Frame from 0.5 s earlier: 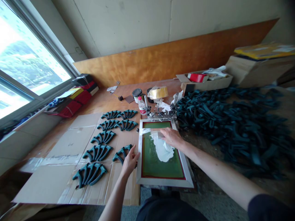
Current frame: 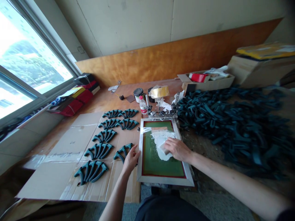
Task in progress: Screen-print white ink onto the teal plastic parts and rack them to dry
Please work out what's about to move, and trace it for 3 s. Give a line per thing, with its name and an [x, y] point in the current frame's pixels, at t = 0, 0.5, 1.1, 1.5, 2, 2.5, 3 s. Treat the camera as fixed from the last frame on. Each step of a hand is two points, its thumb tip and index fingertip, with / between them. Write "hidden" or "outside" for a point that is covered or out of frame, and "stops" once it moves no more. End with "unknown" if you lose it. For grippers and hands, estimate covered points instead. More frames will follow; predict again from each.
yellow-edged screen printing frame: [164, 152] [164, 149] [171, 106] [171, 106] [171, 106] [163, 151] [163, 152]
clear squeegee: [165, 148] [163, 122] [163, 122] [163, 122] [163, 122] [163, 122] [166, 147]
teal plastic handle: hidden hidden [157, 151] [114, 161] [117, 161] stops
teal plastic handle: hidden hidden hidden [208, 167] [171, 147] hidden hidden
left hand: [141, 150]/[138, 145] [135, 140]/[137, 138] [155, 149]/[160, 154] [119, 156]/[121, 165] [125, 133]/[127, 139] [134, 143]/[137, 141] [141, 153]/[139, 148]
right hand: [169, 149]/[168, 152] [167, 119]/[166, 109] [162, 151]/[162, 152] [213, 164]/[203, 158] [174, 148]/[170, 143] [182, 138]/[178, 136] [170, 146]/[168, 148]

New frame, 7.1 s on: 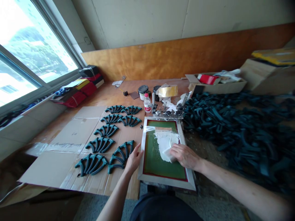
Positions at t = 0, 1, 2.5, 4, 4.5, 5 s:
yellow-edged screen printing frame: [165, 151] [179, 122] [174, 106] stops
clear squeegee: [170, 153] [171, 106] stops
teal plastic handle: [120, 153] [120, 153] [120, 153] [124, 133] [128, 131] [127, 132]
teal plastic handle: [117, 159] [117, 159] [117, 159] [120, 134] [124, 132] [123, 133]
teal plastic handle: [115, 166] hidden hidden [115, 137] [119, 134] [119, 135]
teal plastic handle: hidden [172, 149] [113, 171] [132, 150] [132, 150] [136, 144]
teal plastic handle: [125, 150] [125, 150] [125, 150] [129, 132] [132, 130] [131, 132]
teal plastic handle: [131, 147] [131, 147] [131, 147] [133, 132] [136, 130] [136, 132]
left hand: [142, 150]/[140, 144] [131, 114]/[139, 117] [115, 167]/[118, 172] [132, 138]/[126, 136] [130, 135]/[126, 135] [136, 148]/[136, 150]
right hand: [175, 152]/[173, 155] [192, 129]/[193, 131] [176, 166]/[171, 162] unknown

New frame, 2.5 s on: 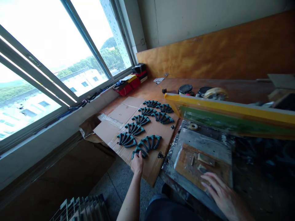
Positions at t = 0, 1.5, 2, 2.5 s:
teal plastic handle: [145, 144] [155, 127] [159, 126] [157, 127]
teal plastic handle: [142, 147] [150, 126] [154, 125] [154, 126]
teal plastic handle: [139, 152] [158, 144] [158, 144] [164, 140]
teal plastic handle: [152, 142] [159, 127] [162, 126] [161, 128]
teal plastic handle: [158, 141] [163, 128] [166, 128] [166, 130]
left hand: [141, 150]/[142, 155] [160, 134]/[156, 130] [160, 131]/[156, 129] [163, 144]/[162, 145]

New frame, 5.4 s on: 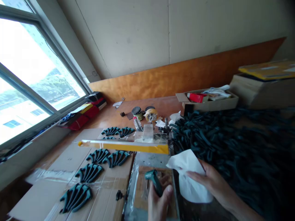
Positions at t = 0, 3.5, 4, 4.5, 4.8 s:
clear bottle with red cap: [137, 125] [133, 122] [134, 147] outside outside
white tissue: [190, 175] hidden outside outside outside
teal plastic handle: [154, 181] hidden [139, 191] stops
left hand: [169, 186]/[164, 178] [139, 124]/[137, 124] unknown

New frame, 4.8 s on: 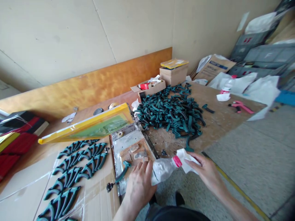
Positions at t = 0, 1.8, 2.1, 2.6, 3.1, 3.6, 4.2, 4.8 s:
clear bottle with red cap: [162, 170] [83, 137] [102, 124] [102, 126] [103, 123] stops
white tissue: [187, 160] hidden hidden hidden [145, 151] [135, 159] [142, 152] [138, 150]
teal plastic handle: [123, 172] [123, 172] [123, 172] [123, 172] [122, 166] [133, 166] [140, 164] [139, 164]
left hand: [152, 180]/[153, 164] [92, 136]/[88, 136] [105, 124]/[102, 124] [105, 132]/[102, 131] [123, 171]/[122, 169] [133, 169]/[132, 167] [139, 168]/[137, 165] [138, 169]/[136, 165]

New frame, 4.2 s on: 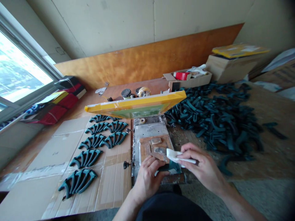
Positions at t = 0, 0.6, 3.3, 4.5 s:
white tissue: [177, 157] [174, 153] [164, 96] [164, 96]
teal plastic handle: [170, 167] [172, 169] [167, 147] [182, 136]
left hand: [168, 172]/[166, 167] [170, 175]/[167, 168] [173, 149]/[172, 146] [141, 146]/[140, 146]
right hand: [178, 157]/[178, 159] [177, 154]/[174, 157] [178, 110]/[175, 109] [223, 122]/[220, 116]

